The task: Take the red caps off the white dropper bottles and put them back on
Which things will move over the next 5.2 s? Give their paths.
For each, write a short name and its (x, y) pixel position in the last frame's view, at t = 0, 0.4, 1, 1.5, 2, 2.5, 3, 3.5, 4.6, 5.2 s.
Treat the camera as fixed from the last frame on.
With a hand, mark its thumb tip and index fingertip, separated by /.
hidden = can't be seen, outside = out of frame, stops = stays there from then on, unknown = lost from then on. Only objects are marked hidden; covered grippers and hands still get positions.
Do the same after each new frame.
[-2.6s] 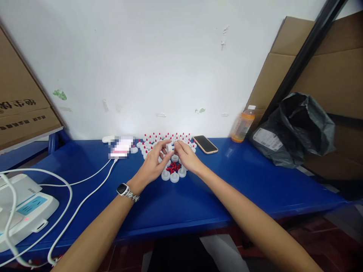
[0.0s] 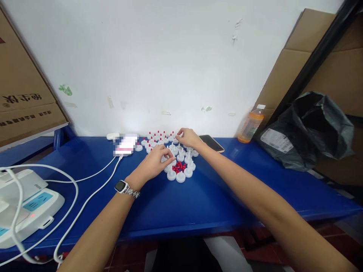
white dropper bottle top: (176, 141) (177, 138) (176, 148) (174, 145) (163, 141) (181, 152) (192, 154) hidden hidden hidden
white dropper bottle top: hidden hidden hidden hidden hidden hidden hidden (192, 144) (167, 138) (177, 150)
left hand: (175, 158)/(172, 161) (173, 152)/(172, 146) (180, 154)/(180, 143) (178, 144)/(176, 153) (167, 146)/(166, 137) (185, 158)/(181, 149) (195, 151)/(192, 152) (187, 151)/(185, 145) (172, 137)/(170, 141) (182, 153)/(178, 147)
right hand: (176, 137)/(178, 136) (178, 133)/(179, 136) (181, 140)/(184, 153) (181, 140)/(184, 154) (184, 141)/(191, 153) (186, 149)/(186, 149) (197, 155)/(196, 154) (193, 142)/(195, 143) (191, 144)/(195, 156) (183, 152)/(183, 151)

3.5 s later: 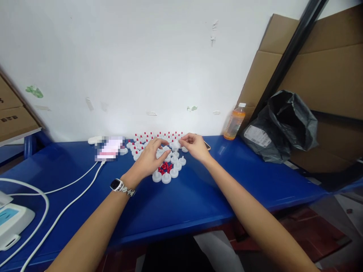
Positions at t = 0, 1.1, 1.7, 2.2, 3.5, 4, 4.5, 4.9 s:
white dropper bottle top: (176, 144) (149, 140) (161, 151) (164, 151) hidden hidden hidden hidden
white dropper bottle top: hidden hidden hidden hidden (172, 143) (166, 147) (156, 144) (167, 151)
left hand: (170, 152)/(170, 146) (154, 139)/(154, 143) (166, 154)/(163, 148) (166, 155)/(163, 149) (167, 153)/(166, 145) (169, 153)/(168, 143) (159, 146)/(157, 144) (171, 157)/(167, 149)
right hand: (178, 142)/(180, 143) (174, 144)/(178, 156) (166, 153)/(167, 152) (167, 152)/(168, 147) (174, 141)/(176, 141) (169, 141)/(173, 154) (167, 152)/(174, 157) (171, 144)/(172, 147)

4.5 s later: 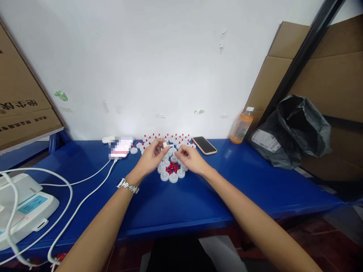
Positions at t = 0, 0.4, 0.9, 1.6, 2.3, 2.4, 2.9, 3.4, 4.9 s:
white dropper bottle top: (166, 145) (176, 152) hidden hidden hidden hidden hidden hidden hidden
white dropper bottle top: hidden hidden (179, 146) (180, 147) (175, 150) (175, 148) (159, 143) (167, 151) hidden
left hand: (168, 146)/(166, 145) (179, 157)/(175, 149) (178, 156)/(175, 156) (178, 156)/(176, 147) (178, 155)/(177, 148) (178, 152)/(177, 148) (163, 143)/(162, 147) (171, 154)/(169, 150) (169, 148)/(169, 149)
right hand: (176, 152)/(182, 158) (179, 145)/(180, 148) (182, 146)/(180, 147) (184, 144)/(187, 144) (179, 143)/(182, 154) (180, 142)/(183, 154) (183, 144)/(188, 156) (171, 148)/(174, 149) (166, 150)/(170, 150)

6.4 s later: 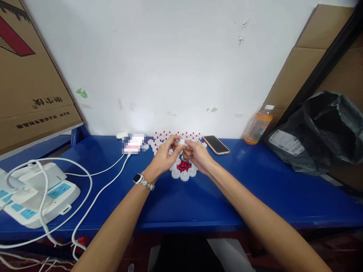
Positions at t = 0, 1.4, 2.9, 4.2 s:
white dropper bottle top: hidden (160, 145) (167, 141) hidden
small red cap: hidden (164, 142) (199, 135) hidden
left hand: (184, 146)/(183, 141) (159, 150)/(159, 152) (168, 137)/(170, 141) (164, 151)/(167, 149)
right hand: (183, 137)/(193, 151) (165, 147)/(164, 147) (197, 135)/(200, 150) (169, 142)/(170, 143)

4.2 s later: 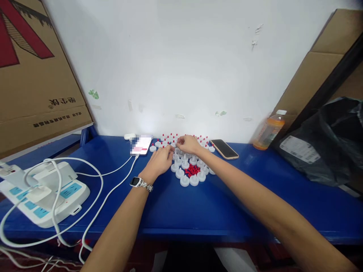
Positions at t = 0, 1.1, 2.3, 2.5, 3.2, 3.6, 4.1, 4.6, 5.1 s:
white dropper bottle top: (178, 148) (192, 150) (169, 161) (171, 161) hidden hidden hidden hidden hidden
white dropper bottle top: hidden hidden hidden hidden (181, 146) (190, 150) (188, 145) (171, 137) (182, 152)
left hand: (173, 153)/(175, 152) (196, 154)/(194, 145) (156, 143)/(160, 143) (158, 147)/(160, 144) (183, 150)/(181, 143) (193, 155)/(191, 144) (191, 146)/(189, 151) (177, 141)/(176, 138) (184, 157)/(182, 149)
right hand: (177, 144)/(178, 145) (195, 142)/(198, 155) (171, 157)/(171, 159) (169, 154)/(168, 153) (185, 142)/(187, 147) (195, 144)/(199, 155) (196, 142)/(200, 155) (203, 142)/(210, 154) (188, 150)/(190, 151)

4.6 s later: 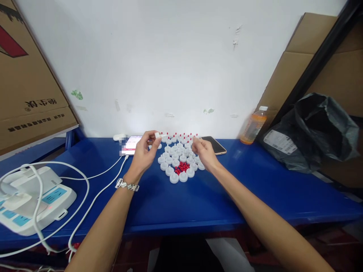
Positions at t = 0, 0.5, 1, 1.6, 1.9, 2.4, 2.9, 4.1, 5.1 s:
white dropper bottle top: (158, 136) (170, 151) (159, 154) hidden hidden hidden hidden hidden hidden
white dropper bottle top: hidden hidden hidden (158, 142) (167, 145) (179, 148) (172, 150) hidden hidden
small red cap: hidden hidden hidden (159, 136) (171, 142) hidden hidden hidden hidden
left hand: (164, 140)/(164, 137) (172, 155)/(171, 148) (153, 153)/(156, 147) (155, 153)/(158, 147) (169, 150)/(168, 141) (181, 153)/(180, 143) (175, 154)/(174, 147) (164, 151)/(165, 147) (172, 143)/(171, 141)
right hand: (190, 139)/(197, 151) (176, 149)/(177, 149) (162, 148)/(160, 150) (160, 139)/(159, 140) (170, 141)/(173, 143) (183, 142)/(186, 154) (184, 159)/(186, 160) (168, 139)/(168, 137) (193, 137)/(195, 151)

